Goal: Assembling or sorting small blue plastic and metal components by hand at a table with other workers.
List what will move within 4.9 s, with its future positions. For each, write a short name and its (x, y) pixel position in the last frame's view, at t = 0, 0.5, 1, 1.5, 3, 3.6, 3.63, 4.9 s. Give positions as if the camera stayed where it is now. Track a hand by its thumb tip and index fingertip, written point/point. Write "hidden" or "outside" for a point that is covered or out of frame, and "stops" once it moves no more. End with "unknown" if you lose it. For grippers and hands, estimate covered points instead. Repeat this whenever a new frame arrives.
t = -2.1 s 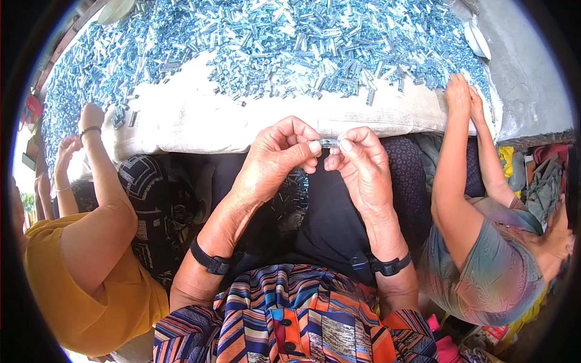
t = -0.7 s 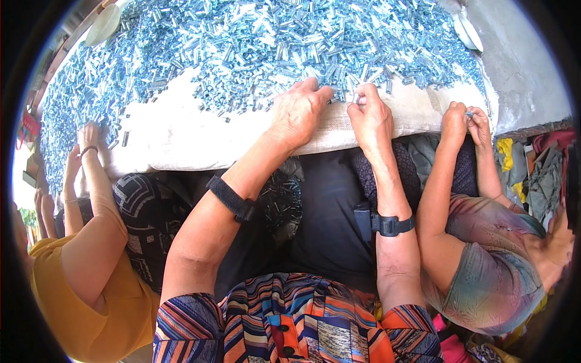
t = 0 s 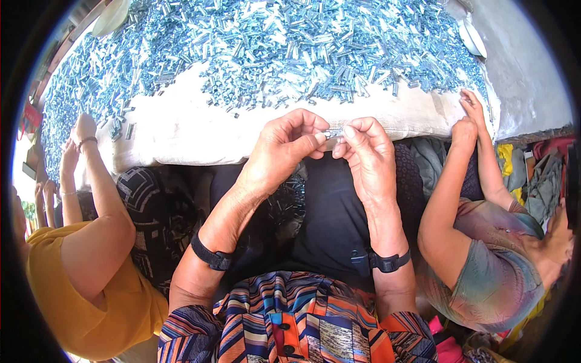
small metal sleeve: (335, 133) (329, 142) (310, 174) hidden hidden hidden hidden hidden
small metal sleeve: hidden hidden hidden (342, 92) (330, 134) (322, 144) (322, 144) (313, 161)
left hand: (320, 135)/(325, 130) (315, 138)/(315, 142) (295, 173)/(299, 159) (341, 275)/(359, 249) (311, 135)/(317, 131) (306, 139)/(308, 142) (306, 139)/(308, 143) (302, 158)/(301, 158)
right hand: (352, 129)/(350, 130) (346, 139)/(344, 141) (327, 162)/(322, 170) (348, 96)/(350, 93) (345, 132)/(345, 133) (340, 143)/(338, 143) (340, 143)/(339, 143) (331, 152)/(329, 157)

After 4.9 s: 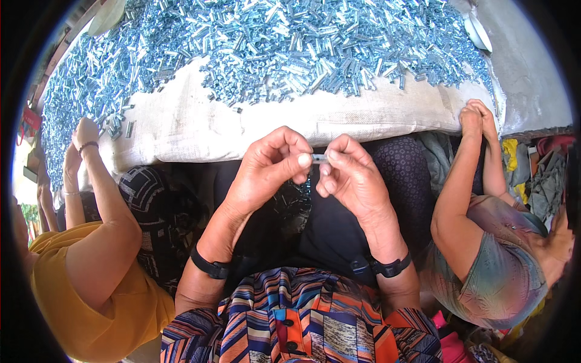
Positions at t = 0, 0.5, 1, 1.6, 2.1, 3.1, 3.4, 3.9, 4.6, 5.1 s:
small metal sleeve: hidden hidden (365, 93) (317, 143) (327, 145) (307, 169) hidden hidden hidden hidden
left hand: (307, 156)/(306, 155) (268, 157)/(266, 156) (242, 114)/(229, 112) (296, 143)/(302, 139) (298, 145)/(302, 142) (300, 173)/(294, 172) (289, 158)/(282, 161) (240, 124)/(234, 120) (263, 102)/(250, 104) (250, 110)/(255, 105)
right hand: (337, 149)/(335, 154) (341, 128)/(342, 129) (361, 96)/(366, 91) (331, 146)/(326, 141) (331, 140)/(331, 139) (322, 160)/(318, 169) (354, 95)/(357, 92) (353, 75)/(358, 67) (357, 82)/(362, 76) (361, 93)/(359, 82)

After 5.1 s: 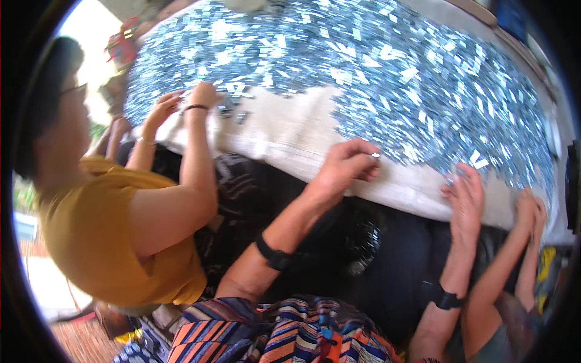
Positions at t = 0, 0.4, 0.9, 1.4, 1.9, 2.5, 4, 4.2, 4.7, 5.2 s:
small metal sleeve: (450, 179) (417, 195) (411, 209) hidden hidden hidden hidden hidden hidden hidden
small metal sleeve: hidden hidden hidden hidden (438, 161) (432, 180) (398, 218) (393, 228) hidden hidden
small metal nut: (375, 156) (406, 195) hidden hidden hidden hidden hidden hidden hidden hidden
left hand: (372, 158)/(376, 155) (401, 193)/(403, 190) (403, 206)/(403, 204) (366, 213)/(366, 210) (325, 138)/(319, 130) (329, 132)/(321, 126) (392, 217)/(391, 213) (386, 228)/(386, 226) (376, 234)/(380, 228) (329, 145)/(327, 137)
right hand: (457, 177)/(457, 166) (434, 192)/(430, 194) (427, 207)/(423, 209) (423, 184)/(426, 179) (436, 163)/(439, 160) (433, 183)/(438, 178) (412, 216)/(408, 216) (410, 226)/(403, 231) (413, 209)/(409, 207) (440, 156)/(447, 149)

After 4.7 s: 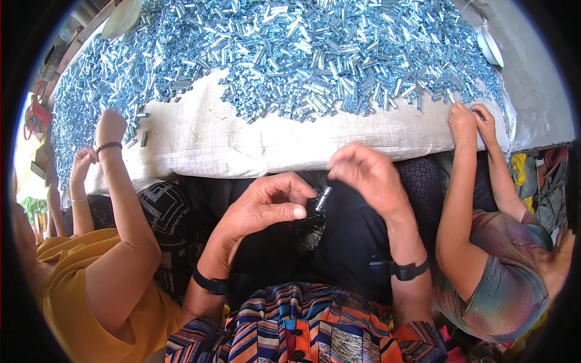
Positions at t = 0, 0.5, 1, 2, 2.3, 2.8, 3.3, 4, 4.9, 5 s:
small metal sleeve: hidden hidden (363, 105) (309, 164) (310, 168) (311, 194) hidden hidden hidden hidden
left hand: (304, 208)/(308, 198) (232, 131)/(228, 123) (242, 118)/(234, 114) (291, 167)/(296, 160) (295, 173)/(297, 165) (304, 206)/(301, 195) (287, 177)/(283, 176) (290, 128)/(278, 124) (292, 145)/(301, 139) (297, 151)/(308, 144)
right hand: (337, 166)/(334, 165) (359, 98)/(365, 88) (365, 115)/(362, 95) (325, 162)/(327, 160) (328, 168)/(328, 165) (326, 185)/(326, 187) (328, 159)/(330, 158) (319, 110)/(319, 107) (338, 144)/(337, 139) (336, 147)/(335, 144)

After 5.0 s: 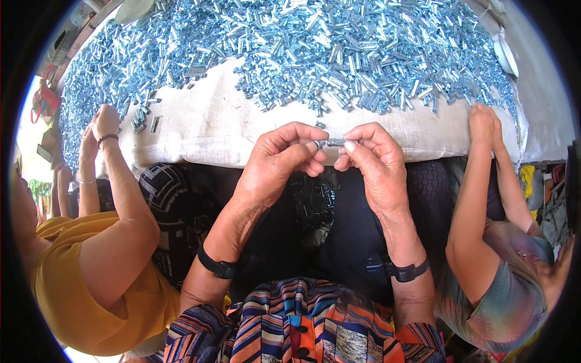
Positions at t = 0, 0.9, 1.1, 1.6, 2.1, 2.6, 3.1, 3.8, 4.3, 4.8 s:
small metal sleeve: (337, 142) (331, 173) (331, 183) hidden hidden hidden hidden hidden hidden hidden
small metal sleeve: hidden hidden hidden (344, 105) (340, 109) (334, 156) (338, 183) hidden hidden hidden
small metal nut: (320, 125) (320, 125) (320, 125) (314, 127) (308, 124) (325, 155) hidden hidden hidden hidden
left hand: (311, 145)/(323, 138) (317, 170)/(319, 168) (324, 187)/(325, 178) (307, 133)/(310, 123) (305, 128)/(305, 125) (317, 150)/(320, 149) (332, 188)/(333, 175) (325, 111)/(311, 110) (296, 120)/(293, 114) (293, 126)/(296, 122)
right hand: (351, 143)/(350, 140) (347, 169)/(342, 170) (346, 179)/(340, 183) (345, 108)/(349, 102) (348, 124)/(352, 117) (348, 157)/(346, 154) (350, 170)/(345, 180) (345, 86)/(344, 83) (334, 80)/(334, 81) (347, 104)/(347, 107)

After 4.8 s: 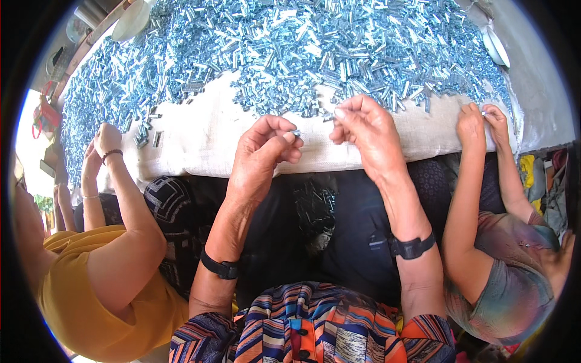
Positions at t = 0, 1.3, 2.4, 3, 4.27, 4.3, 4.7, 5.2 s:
small metal sleeve: (330, 116) (318, 179) hidden hidden hidden hidden hidden hidden
small metal sleeve: hidden hidden (335, 85) (327, 147) (315, 168) (316, 167) (318, 192) hidden
left hand: (289, 135)/(291, 131) (312, 191)/(307, 181) (263, 128)/(256, 120) (252, 129)/(249, 125) (297, 162)/(300, 162) (298, 162)/(301, 163) (301, 188)/(309, 184) (247, 133)/(244, 131)
right hand: (339, 110)/(340, 113) (332, 166)/(330, 173) (335, 88)/(341, 84) (332, 152)/(332, 150) (325, 174)/(327, 168) (325, 174)/(328, 168) (330, 192)/(327, 191) (340, 105)/(342, 102)

